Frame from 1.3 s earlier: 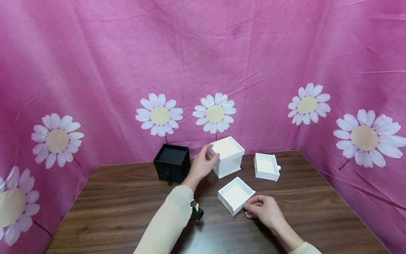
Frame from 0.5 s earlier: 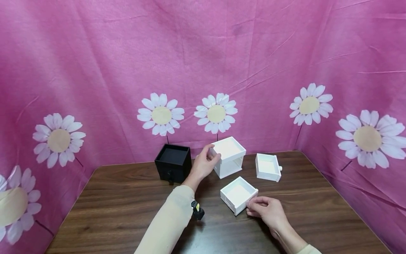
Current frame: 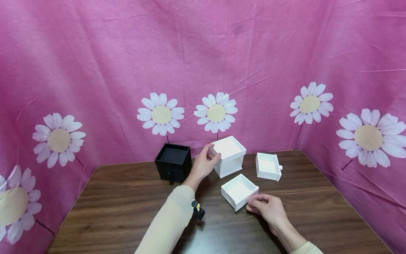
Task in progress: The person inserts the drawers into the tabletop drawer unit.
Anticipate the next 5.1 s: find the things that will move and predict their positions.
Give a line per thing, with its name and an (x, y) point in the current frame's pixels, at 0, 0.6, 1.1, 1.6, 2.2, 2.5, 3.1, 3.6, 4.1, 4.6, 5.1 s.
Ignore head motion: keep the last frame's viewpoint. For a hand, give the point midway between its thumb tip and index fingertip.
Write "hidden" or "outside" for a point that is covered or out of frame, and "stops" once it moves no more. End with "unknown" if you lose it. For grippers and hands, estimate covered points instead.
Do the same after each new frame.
small white drawer with knob: (240, 192) (242, 183) (241, 179) (239, 177) (238, 176) (238, 176) (237, 174) (236, 173) (235, 172) (233, 171) (232, 169)
right hand: (253, 202) (254, 194) (252, 190) (251, 188) (250, 187) (249, 186) (247, 184) (244, 181) (243, 179) (241, 176) (240, 174)

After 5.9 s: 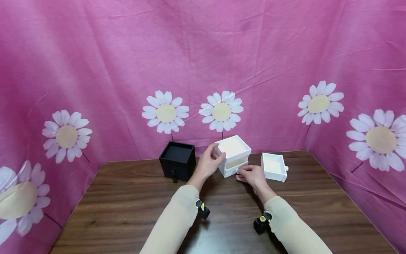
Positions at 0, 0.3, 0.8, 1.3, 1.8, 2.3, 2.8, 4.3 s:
right hand: (243, 172) (243, 172) (245, 174) (251, 177) (257, 177) (265, 176) (273, 174) (296, 168)

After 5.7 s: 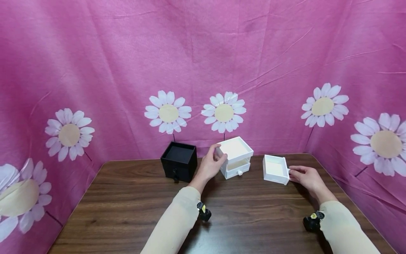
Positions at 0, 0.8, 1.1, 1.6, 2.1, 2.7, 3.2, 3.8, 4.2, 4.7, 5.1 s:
small white drawer with knob: (276, 170) (275, 170) (274, 171) (275, 171) (274, 173) (267, 175) (259, 176) (253, 174) (250, 172) stops
right hand: (297, 171) (294, 174) (292, 176) (294, 177) (293, 181) (285, 183) (278, 184) (270, 181) (265, 181) (262, 181) (261, 180)

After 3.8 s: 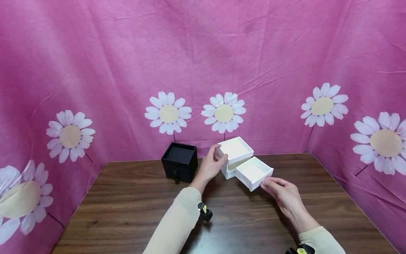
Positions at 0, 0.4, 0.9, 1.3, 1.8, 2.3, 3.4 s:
small white drawer with knob: (254, 174) (251, 172) (249, 172) (248, 171) (247, 172) (246, 171) (242, 166)
right hand: (270, 181) (266, 181) (262, 181) (262, 180) (260, 180) (259, 180) (252, 173)

